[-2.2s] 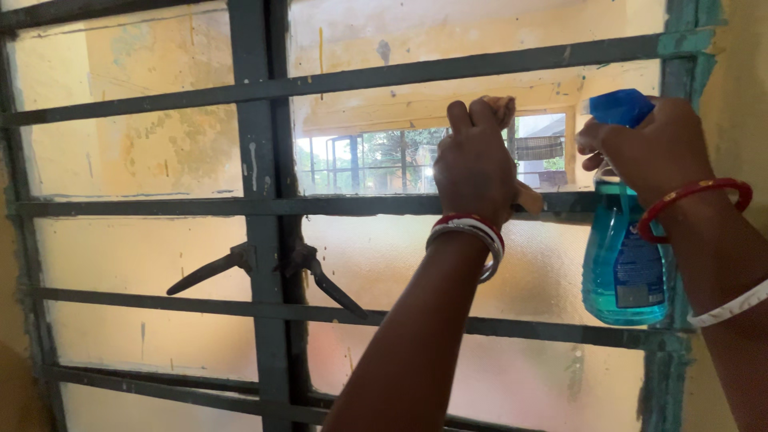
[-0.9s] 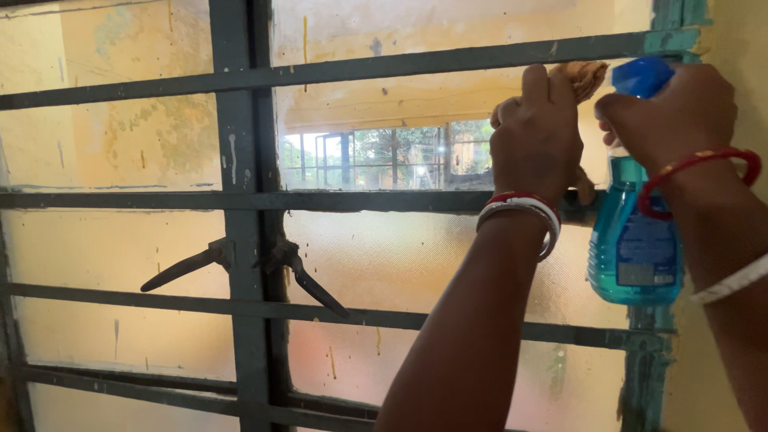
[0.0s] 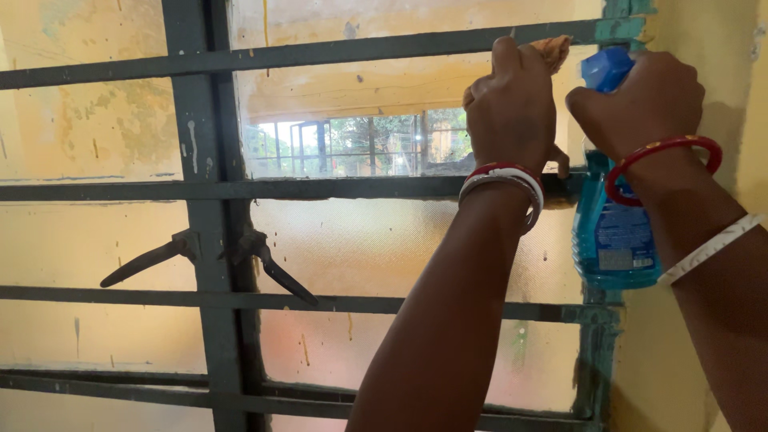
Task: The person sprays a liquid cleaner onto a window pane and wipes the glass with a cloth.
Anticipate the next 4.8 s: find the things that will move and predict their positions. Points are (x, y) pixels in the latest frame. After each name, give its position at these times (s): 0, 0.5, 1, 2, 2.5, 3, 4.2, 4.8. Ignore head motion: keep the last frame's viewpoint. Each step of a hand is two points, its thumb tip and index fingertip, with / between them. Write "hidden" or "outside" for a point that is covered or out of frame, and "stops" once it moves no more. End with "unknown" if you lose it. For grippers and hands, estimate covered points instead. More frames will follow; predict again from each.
blue spray bottle: (616, 192) (607, 198) (600, 199) (578, 217) (500, 216) (469, 200) (391, 188) (394, 188)
orange-brown cloth: (546, 58) (573, 71) (580, 88) (484, 111) (434, 99) (383, 80) (280, 75) (280, 79)
left hand: (538, 88)/(519, 62) (557, 88)/(545, 58) (564, 116)/(565, 109) (481, 137)/(470, 106) (436, 141)/(413, 105) (398, 126)/(367, 82) (308, 152)/(266, 83) (304, 142)/(265, 83)
right hand: (581, 92)/(619, 86) (570, 102)/(604, 94) (579, 107)/(629, 82) (539, 132)/(580, 99) (449, 138)/(487, 104) (419, 120)/(456, 86) (340, 109)/(372, 88) (342, 113)/(378, 109)

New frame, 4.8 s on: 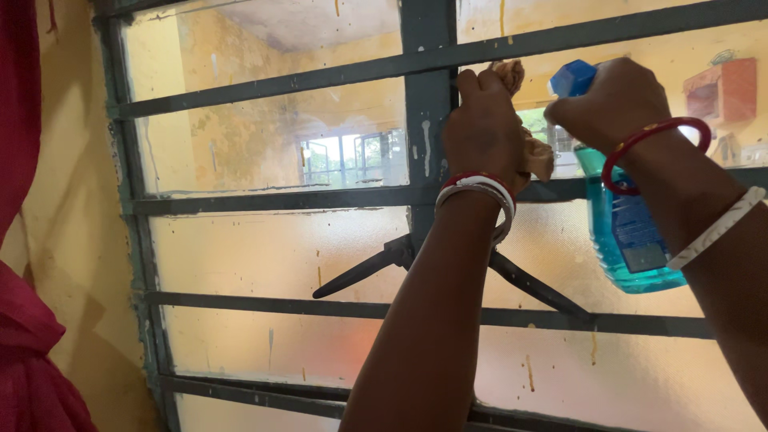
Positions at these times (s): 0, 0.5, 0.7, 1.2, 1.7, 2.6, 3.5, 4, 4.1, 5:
blue spray bottle: (620, 196) (618, 199) (620, 198) (633, 205) (642, 206) (628, 204) (627, 201) (635, 204) stops
orange-brown cloth: (508, 82) (518, 82) (516, 76) (516, 69) (525, 73) (514, 84) (515, 83) (515, 75) (521, 75) (568, 68)
left hand: (522, 149)/(490, 87) (517, 131)/(499, 81) (518, 125)/(497, 83) (536, 139)/(502, 81) (530, 96)/(515, 83) (523, 105)/(502, 83) (514, 109)/(500, 89) (536, 135)/(496, 82) (538, 140)/(505, 88) (538, 126)/(549, 62)
right hand: (555, 116)/(594, 109) (546, 124)/(584, 118) (545, 124)/(588, 109) (558, 123)/(593, 111) (570, 123)/(595, 122) (553, 128)/(585, 126) (549, 124)/(582, 123) (558, 125)/(588, 129) stops

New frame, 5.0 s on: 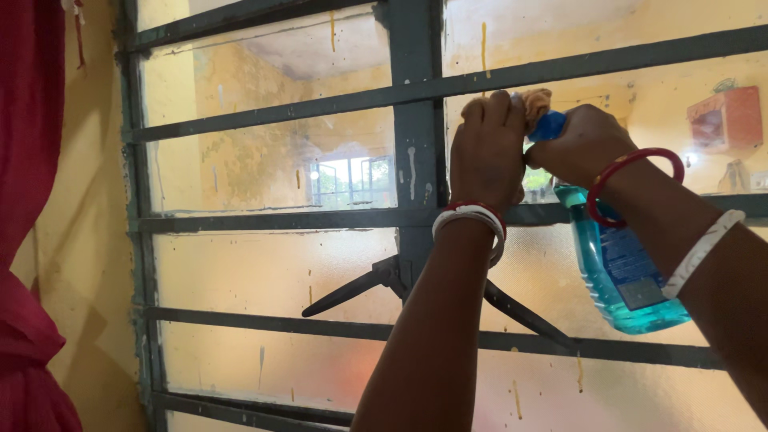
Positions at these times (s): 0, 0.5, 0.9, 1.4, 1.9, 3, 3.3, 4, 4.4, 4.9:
blue spray bottle: (604, 236) (677, 226) (685, 225) (707, 229) outside outside outside outside outside outside
orange-brown cloth: (533, 108) (548, 106) (544, 103) (625, 117) (662, 97) outside outside outside outside outside
left hand: (508, 161)/(514, 102) (529, 130)/(526, 108) (534, 125)/(521, 106) (601, 133)/(606, 110) (642, 121)/(635, 96) (747, 117)/(743, 92) outside outside outside outside
right hand: (532, 159)/(556, 161) (599, 144)/(640, 141) (609, 142)/(647, 140) (617, 148)/(658, 146) (689, 151)/(726, 153) outside outside outside outside outside

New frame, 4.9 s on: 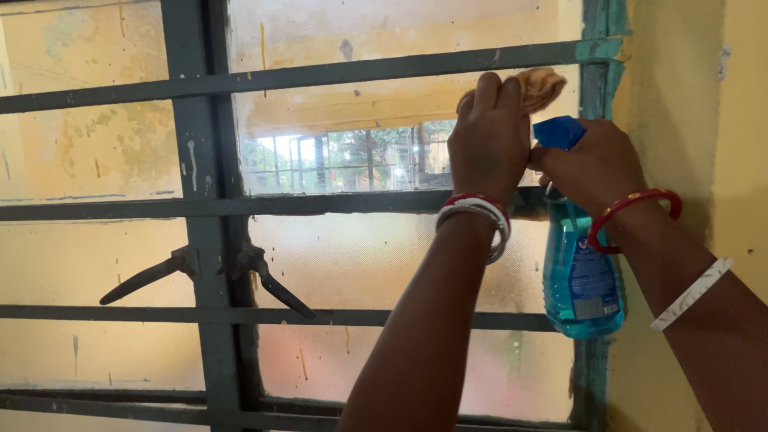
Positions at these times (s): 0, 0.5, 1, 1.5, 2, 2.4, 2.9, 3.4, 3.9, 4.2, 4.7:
blue spray bottle: (580, 242) (582, 240) (582, 241) (571, 221) (572, 214) (503, 212) (451, 211) (414, 203) (395, 198) stops
orange-brown cloth: (538, 92) (531, 87) (493, 95) (518, 105) (470, 93) (436, 99) (361, 95) (336, 101) (308, 103) (304, 107) (271, 113)
left hand: (523, 109)/(516, 90) (516, 114)/(505, 89) (488, 117)/(474, 103) (519, 155)/(497, 111) (455, 134)/(444, 98) (440, 168)/(414, 112) (365, 125)/(335, 90) (349, 167)/(317, 115) (329, 173)/(291, 118) (327, 170)/(285, 117) (275, 133)/(257, 128)
right hand: (532, 158)/(547, 163) (537, 157)/(548, 159) (537, 156)/(555, 159) (514, 138)/(541, 139) (520, 135)/(547, 134) (456, 135)/(487, 127) (403, 136)/(432, 134) (361, 130)/(392, 128) (339, 131)/(372, 127) (339, 130)/(375, 116) (337, 137)/(374, 121)

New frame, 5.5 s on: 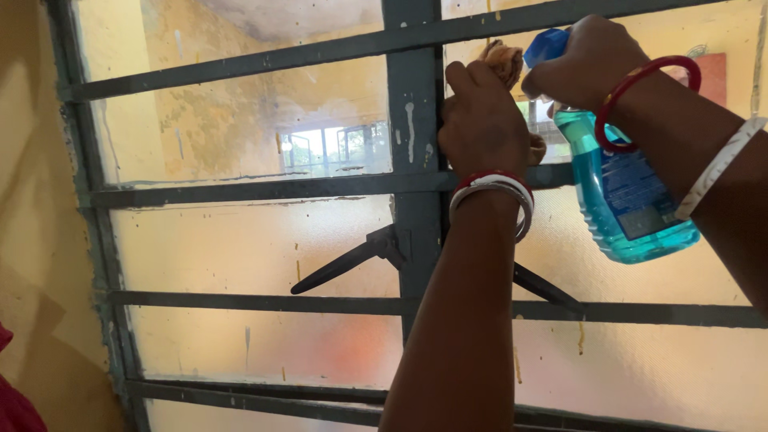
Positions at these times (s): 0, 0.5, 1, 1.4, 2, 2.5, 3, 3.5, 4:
blue spray bottle: (612, 162) (612, 163) (647, 172) (711, 166) outside outside outside outside outside
orange-brown cloth: (502, 66) (523, 77) (538, 87) (592, 63) (710, 30) outside outside outside outside
left hand: (526, 122)/(482, 82) (514, 98)/(506, 82) (523, 100)/(515, 86) (563, 88)/(560, 70) (676, 64)/(673, 40) outside outside outside outside
right hand: (529, 90)/(570, 60) (516, 78)/(573, 63) (569, 94)/(607, 75) (634, 89)/(660, 59) (762, 71)/outside outside outside outside outside

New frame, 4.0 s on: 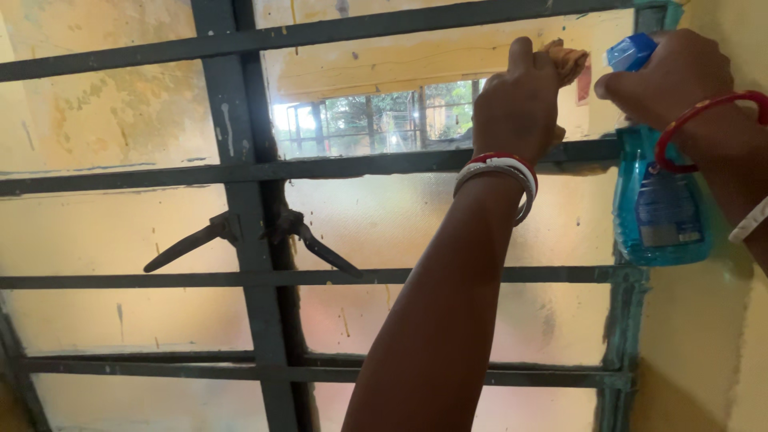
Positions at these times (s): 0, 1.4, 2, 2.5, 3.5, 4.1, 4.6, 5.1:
blue spray bottle: (658, 168) (425, 170) (381, 171) (424, 166) (558, 160) (626, 164) (653, 170) (647, 171)
orange-brown cloth: (564, 66) (328, 73) (298, 79) (299, 70) (431, 31) (518, 30) (617, 33) (605, 53)
left hand: (554, 127)/(539, 74) (347, 125)/(310, 85) (309, 105)/(285, 85) (305, 99)/(285, 78) (435, 66)/(414, 40) (510, 56)/(502, 40) (598, 64)/(590, 41) (580, 79)/(579, 57)
right hand: (603, 85)/(658, 47) (367, 97)/(402, 96) (312, 98)/(351, 91) (364, 99)/(398, 88) (501, 86)/(537, 65) (574, 86)/(609, 75) (602, 82)/(624, 86) (588, 80)/(628, 86)

